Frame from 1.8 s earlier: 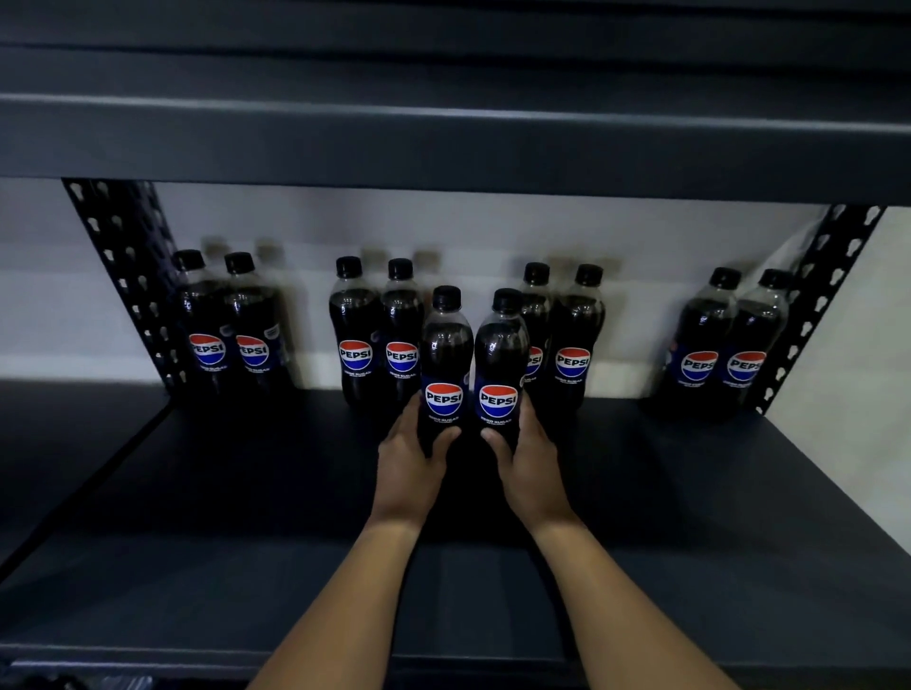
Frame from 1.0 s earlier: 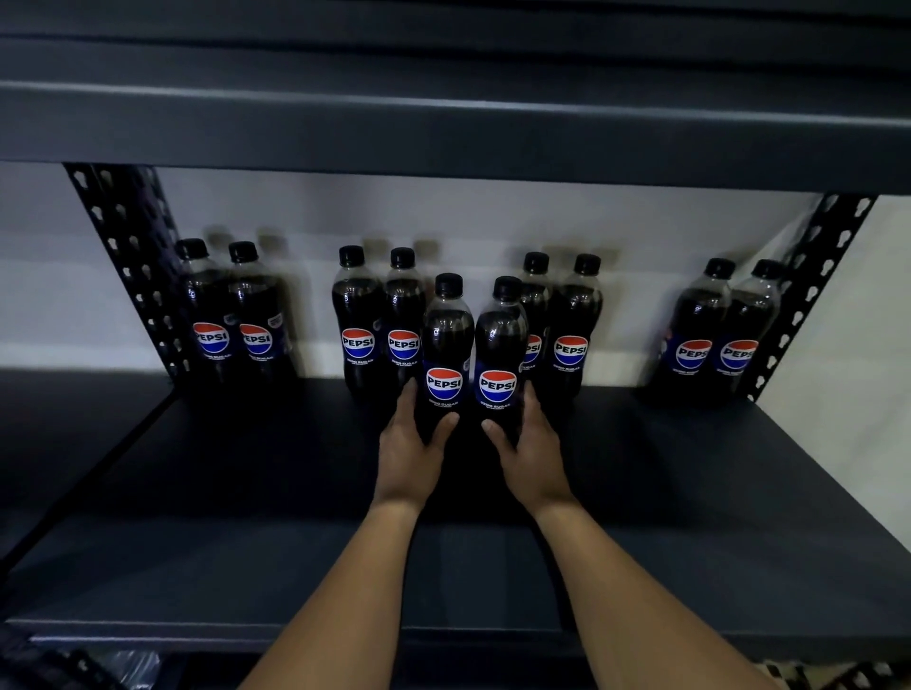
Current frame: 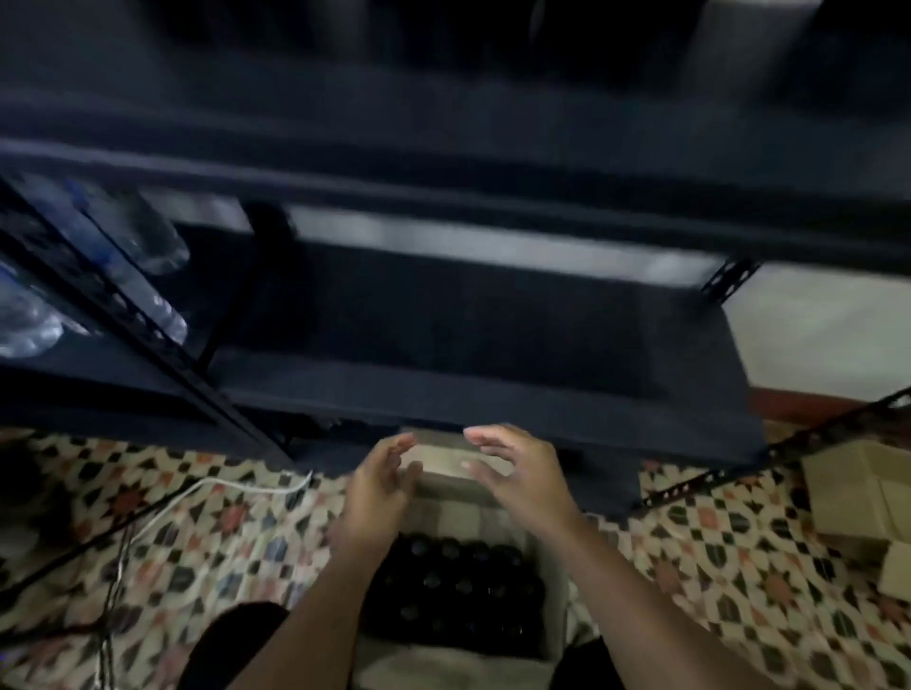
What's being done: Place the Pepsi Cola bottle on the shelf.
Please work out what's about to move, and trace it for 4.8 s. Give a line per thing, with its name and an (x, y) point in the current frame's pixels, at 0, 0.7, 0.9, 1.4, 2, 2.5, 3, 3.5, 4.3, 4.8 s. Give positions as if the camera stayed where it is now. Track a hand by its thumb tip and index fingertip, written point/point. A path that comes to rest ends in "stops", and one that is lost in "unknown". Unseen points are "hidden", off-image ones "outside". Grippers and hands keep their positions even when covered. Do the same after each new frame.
Pepsi bottle with black cap: hidden (389, 549) (389, 550) (391, 548) (381, 489) (192, 231) hidden outside outside outside
Pepsi bottle with black cap: hidden (418, 554) (417, 555) (421, 546) (419, 478) (333, 227) hidden outside outside outside
left hand: (410, 473)/(416, 445) (395, 549)/(380, 534) (395, 550)/(385, 537) (398, 533)/(390, 521) (379, 444)/(371, 431) (197, 19)/outside unknown
right hand: (466, 464)/(464, 434) (415, 566)/(416, 538) (413, 564)/(415, 537) (425, 541)/(424, 521) (418, 452)/(418, 432) (328, 121)/(335, 56) unknown

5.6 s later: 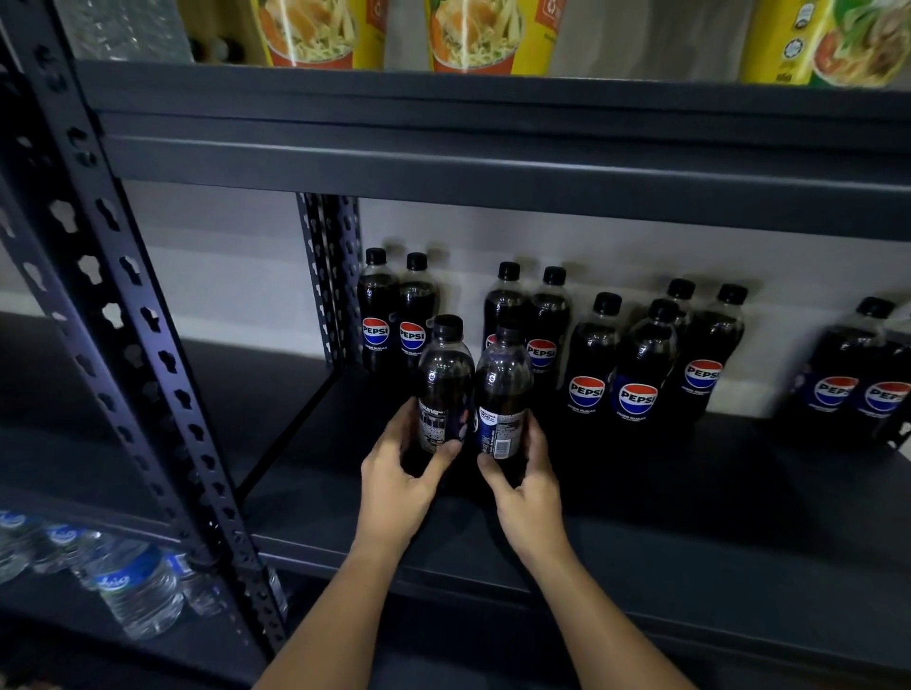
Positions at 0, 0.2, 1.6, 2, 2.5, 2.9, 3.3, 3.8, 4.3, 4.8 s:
Pepsi bottle with black cap: (444, 398) (444, 399) (441, 398) (437, 394) (434, 377) (430, 355) (428, 350) stops
Pepsi bottle with black cap: (503, 405) (503, 406) (497, 408) (495, 406) (487, 386) (477, 361) (475, 355) stops
left hand: (457, 444)/(420, 401) (458, 443)/(423, 418) (460, 443)/(419, 392) (443, 445)/(421, 396) (450, 433)/(418, 380) (444, 406)/(417, 364) (445, 400)/(419, 362) (444, 395)/(418, 358) (439, 428)/(397, 400) (555, 673)/(549, 646)
right hand: (480, 457)/(518, 410) (479, 458)/(520, 424) (474, 465)/(509, 422) (478, 460)/(513, 413) (471, 438)/(502, 394) (463, 406)/(494, 367) (462, 400)/(491, 366) (463, 399)/(493, 366) (485, 445)/(503, 411) (597, 681)/(596, 651)

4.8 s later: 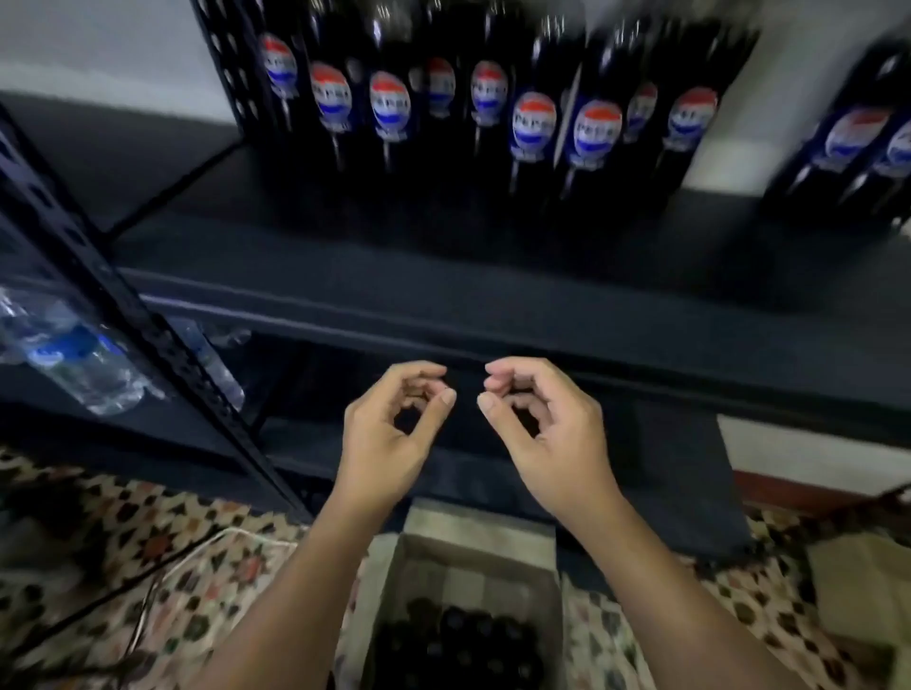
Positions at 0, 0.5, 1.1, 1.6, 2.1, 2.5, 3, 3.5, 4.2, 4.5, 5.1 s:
Pepsi bottle with black cap: hidden (454, 628) (454, 627) (454, 626) (460, 606) (465, 570) (493, 469) (637, 118) (595, 91) (585, 98) (573, 106)
Pepsi bottle with black cap: hidden (482, 634) (484, 634) (483, 634) (490, 614) (494, 575) (550, 480) (841, 128) (723, 75) (698, 85) (679, 119)
left hand: (450, 398)/(446, 375) (466, 614)/(466, 582) (455, 639)/(462, 618) (461, 623)/(465, 612) (470, 580)/(472, 562) (474, 536)/(474, 523) (512, 414)/(510, 402) (658, 0)/(635, 47) outside outside (596, 146)/(539, 76)
right hand: (488, 399)/(491, 374) (484, 601)/(483, 583) (480, 640)/(484, 614) (481, 638)/(484, 614) (493, 588)/(495, 569) (505, 542)/(504, 524) (569, 441)/(563, 408) (819, 64)/(786, 3) outside outside (641, 154)/(710, 106)

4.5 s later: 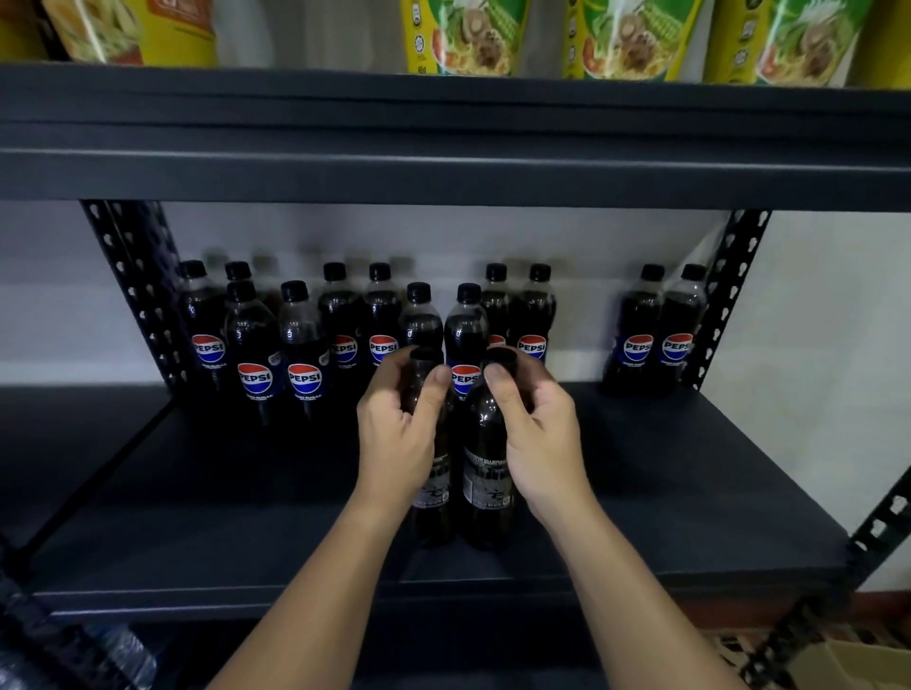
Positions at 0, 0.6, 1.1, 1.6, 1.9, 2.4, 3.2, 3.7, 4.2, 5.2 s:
Pepsi bottle with black cap: (431, 448) (428, 436) (429, 441) (429, 441) (429, 440) (430, 433) (491, 414) (561, 370) (579, 354) (582, 355)
Pepsi bottle with black cap: (490, 450) (496, 436) (496, 440) (495, 439) (494, 437) (494, 434) (551, 419) (609, 374) (626, 356) (629, 357)
left hand: (442, 363)/(434, 354) (453, 449)/(410, 392) (435, 464)/(424, 440) (427, 471)/(413, 447) (452, 480)/(408, 447) (453, 482)/(408, 447) (499, 462)/(473, 425) (567, 418)/(536, 381) (583, 402)/(557, 370) (574, 428)/(545, 397)
right hand: (491, 366)/(481, 353) (483, 448)/(524, 397) (495, 472)/(506, 439) (497, 476)/(508, 439) (477, 488)/(517, 446) (479, 485)/(515, 447) (527, 469)/(564, 427) (589, 415)/(618, 382) (611, 398)/(627, 363) (621, 437)/(647, 408)

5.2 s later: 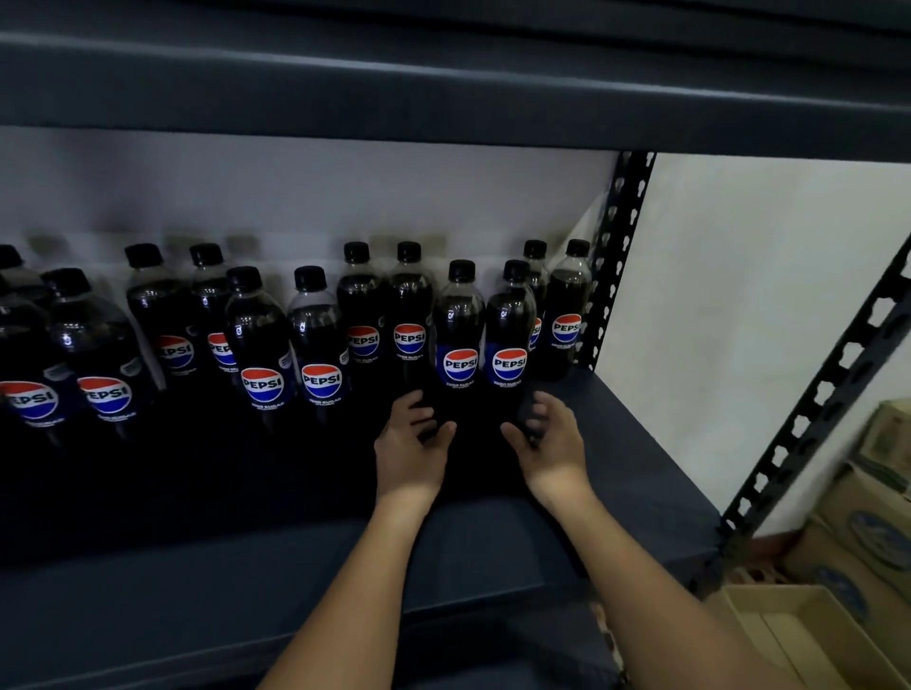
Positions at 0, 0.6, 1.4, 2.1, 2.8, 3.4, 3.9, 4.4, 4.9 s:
Pepsi bottle with black cap: hidden hidden outside outside outside outside outside (39, 553) (95, 485)
Pepsi bottle with black cap: hidden hidden outside outside outside outside (111, 667) (150, 533) (190, 476)
left hand: (451, 426)/(420, 393) outside outside outside outside outside outside/(39, 470) (68, 407)/(99, 412) (83, 370)/(119, 372)
right hand: (505, 430)/(533, 396) outside outside outside outside outside (105, 492)/(113, 456) (131, 406)/(157, 378) (190, 385)/(218, 344)

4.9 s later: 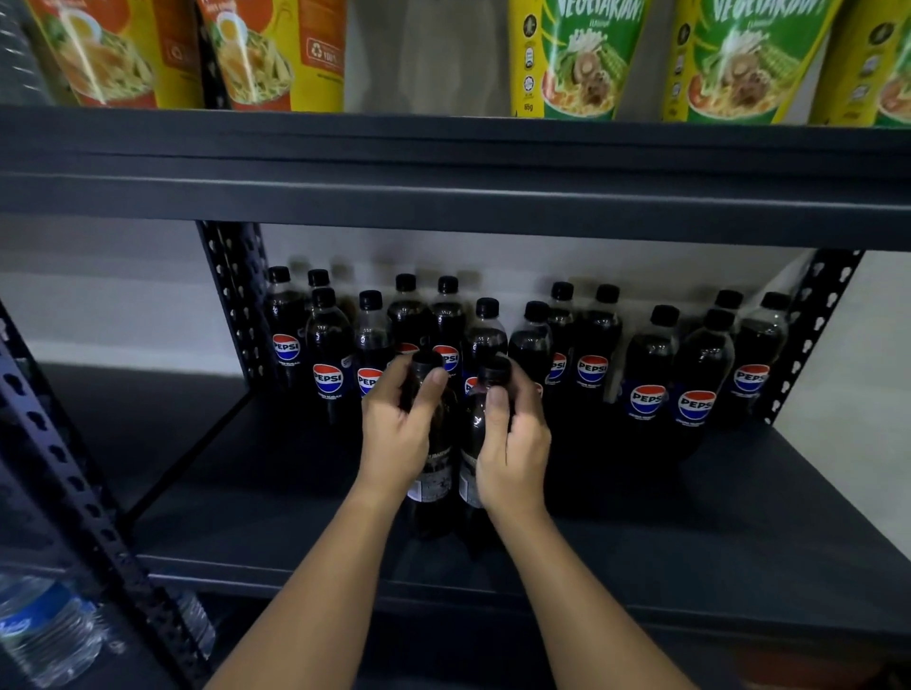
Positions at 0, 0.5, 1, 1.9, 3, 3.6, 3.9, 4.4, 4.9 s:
Pepsi bottle with black cap: (430, 445) (426, 439) (427, 442) (431, 443) (431, 446) (399, 416) (395, 400) (394, 394) (393, 393)
Pepsi bottle with black cap: (483, 451) (489, 446) (493, 450) (494, 451) (494, 452) (459, 422) (449, 403) stops
left hand: (438, 366)/(441, 370) (437, 449)/(403, 409) (427, 478)/(418, 444) (450, 494)/(413, 457) (446, 496)/(417, 458) (412, 459)/(385, 422) (404, 443)/(379, 407) (400, 436)/(377, 402) (399, 441)/(358, 399)
right hand: (498, 386)/(499, 358) (466, 487)/(511, 430) (478, 502)/(509, 453) (472, 509)/(513, 465) (476, 508)/(508, 461) (435, 475)/(476, 428) (426, 454)/(468, 421) (427, 447)/(467, 415) (430, 455)/(473, 420)

